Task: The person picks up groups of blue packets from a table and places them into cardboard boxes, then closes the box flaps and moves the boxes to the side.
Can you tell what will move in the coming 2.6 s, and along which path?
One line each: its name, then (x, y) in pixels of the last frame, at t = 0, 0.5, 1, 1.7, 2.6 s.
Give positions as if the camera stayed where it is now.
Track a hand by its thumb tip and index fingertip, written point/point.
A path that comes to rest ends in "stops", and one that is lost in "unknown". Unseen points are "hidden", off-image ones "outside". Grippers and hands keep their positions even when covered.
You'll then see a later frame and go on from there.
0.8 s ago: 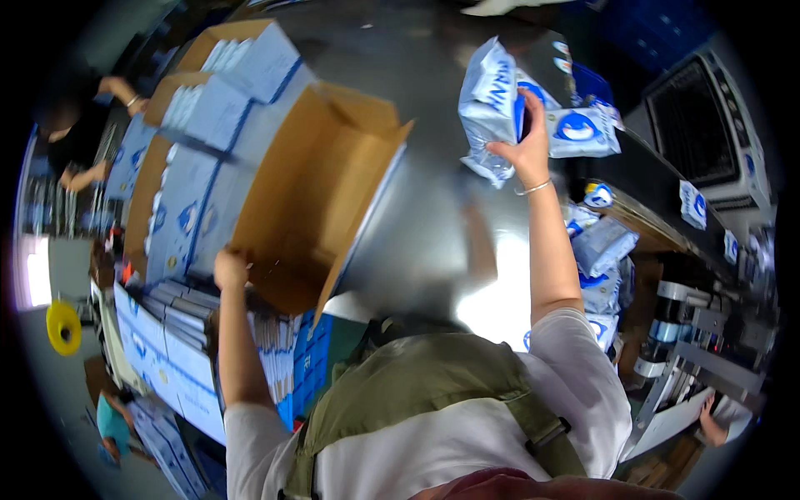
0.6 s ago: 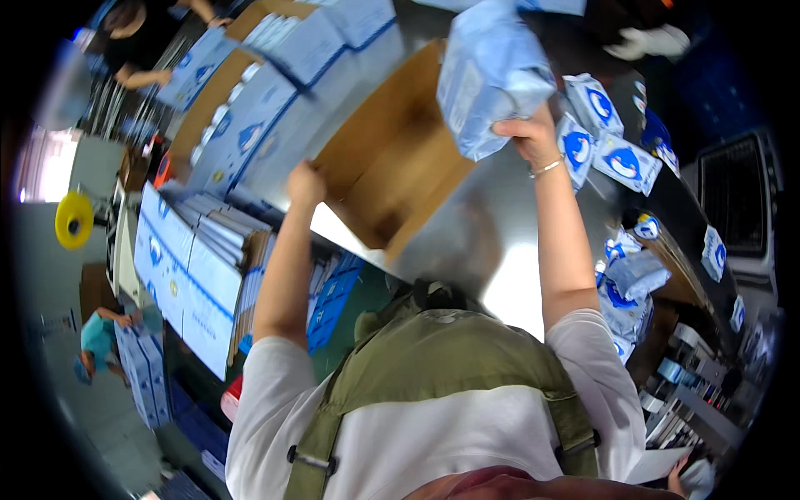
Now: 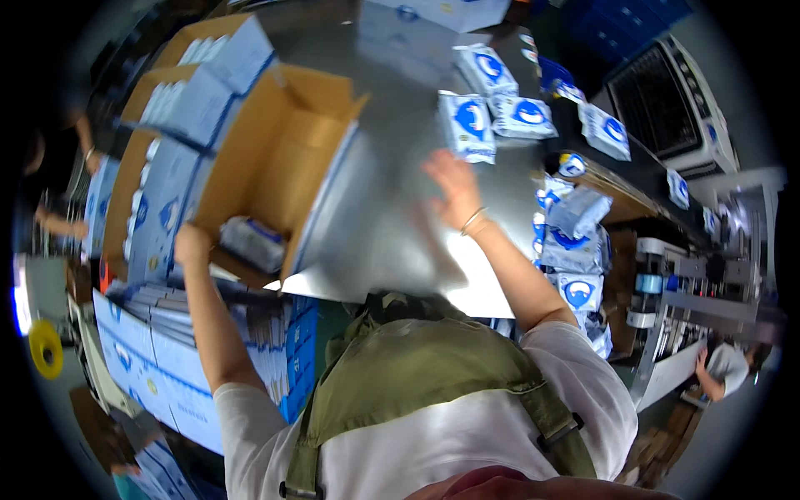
blue wipes packet: (468, 125) (482, 120) (448, 163) (446, 265) (427, 267)
blue wipes packet: (524, 116) (524, 116) (519, 192) (467, 214) (443, 241)
blue wipes packet: (605, 130) (532, 95) (523, 160) (485, 184) (458, 211)
blue wipes packet: (678, 189) (678, 189) (678, 189) (678, 189) (483, 174)
left hand: (205, 218)/(195, 221) (462, 140)/(467, 110) (424, 214)/(431, 179) (421, 270)/(437, 245) (421, 266)/(421, 273)
right hand: (439, 197)/(430, 165) (544, 123)/(541, 82) (534, 186)/(524, 153) (475, 203)/(484, 167) (485, 173)/(479, 162)

